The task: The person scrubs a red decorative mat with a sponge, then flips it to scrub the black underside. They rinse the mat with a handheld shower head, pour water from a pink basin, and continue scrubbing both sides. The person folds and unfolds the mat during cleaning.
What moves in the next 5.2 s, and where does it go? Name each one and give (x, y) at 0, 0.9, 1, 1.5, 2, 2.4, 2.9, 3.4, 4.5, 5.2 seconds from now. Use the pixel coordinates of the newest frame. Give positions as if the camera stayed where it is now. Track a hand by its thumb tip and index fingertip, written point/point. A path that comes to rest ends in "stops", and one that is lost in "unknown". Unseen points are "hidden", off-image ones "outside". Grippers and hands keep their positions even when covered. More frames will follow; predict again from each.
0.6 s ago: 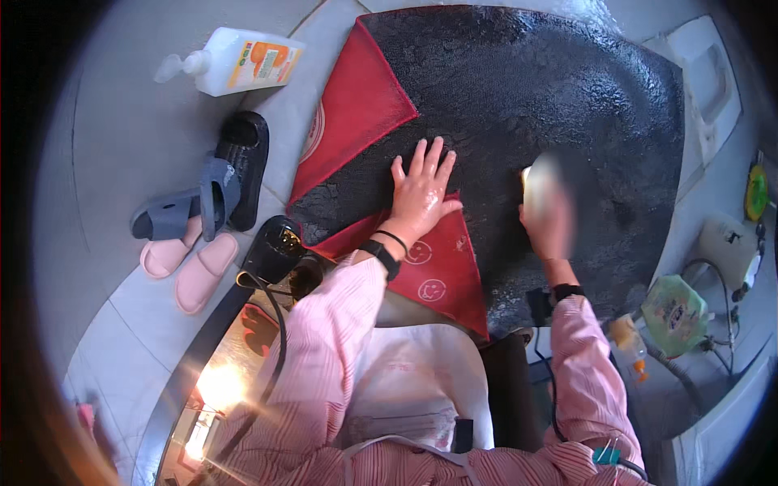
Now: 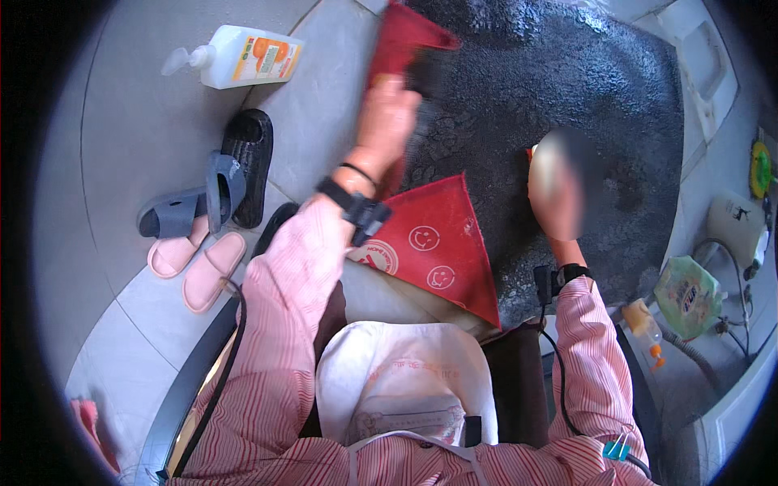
red mat with black underside: (517, 152) (505, 153) (506, 149) (506, 149) (506, 149) (506, 149) (506, 149) (506, 149) (506, 171) (513, 90)
cream scrubbing brush: (546, 168) (453, 99) (512, 107) (516, 32) (455, 23) (383, 91) (425, 85) (516, 87) (437, 180) (529, 90)
left hand: (411, 96)/(415, 87) (410, 120)/(389, 83) (429, 170)/(414, 121) (438, 173)/(434, 122) (437, 221)/(425, 163) (434, 219)/(428, 164) (429, 222)/(427, 165) (421, 220)/(414, 163) (450, 23)/(440, 15) (366, 44)/(366, 47)
right hand: (533, 184)/(552, 161) (469, 129)/(462, 99) (520, 134)/(522, 107) (524, 59)/(517, 43) (456, 47)/(455, 23) (406, 104)/(382, 82) (452, 92)/(438, 72) (516, 106)/(531, 86) (425, 206)/(458, 165) (523, 114)/(543, 76)

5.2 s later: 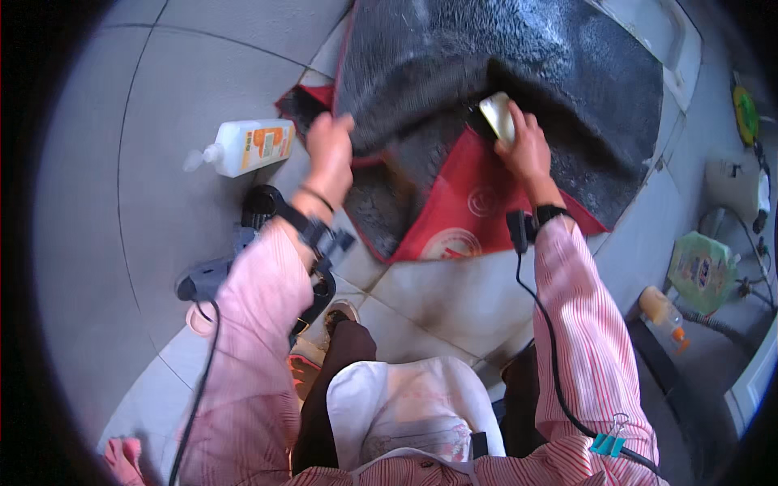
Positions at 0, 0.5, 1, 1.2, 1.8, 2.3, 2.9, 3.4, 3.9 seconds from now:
red mat with black underside: (486, 122) (466, 159) stops
cream scrubbing brush: (500, 119) (481, 200) (575, 102) (400, 181) (355, 135) (391, 106) (392, 69) (592, 105) (562, 186)
left hand: (347, 114)/(348, 116) (421, 265)/(389, 218) (426, 268)/(421, 235) (413, 238)/(370, 205) (417, 237)/(377, 202) (429, 235)/(410, 194) (424, 232)/(401, 187) (419, 232)/(398, 189) (417, 233)/(399, 195)
right hand: (500, 142)/(508, 102) (470, 230)/(482, 186) (561, 120)/(568, 98) (423, 189)/(406, 165) (384, 141)/(357, 121) (416, 115)/(402, 90) (409, 86)/(404, 58) (584, 104)/(598, 90) (544, 199)/(566, 183)

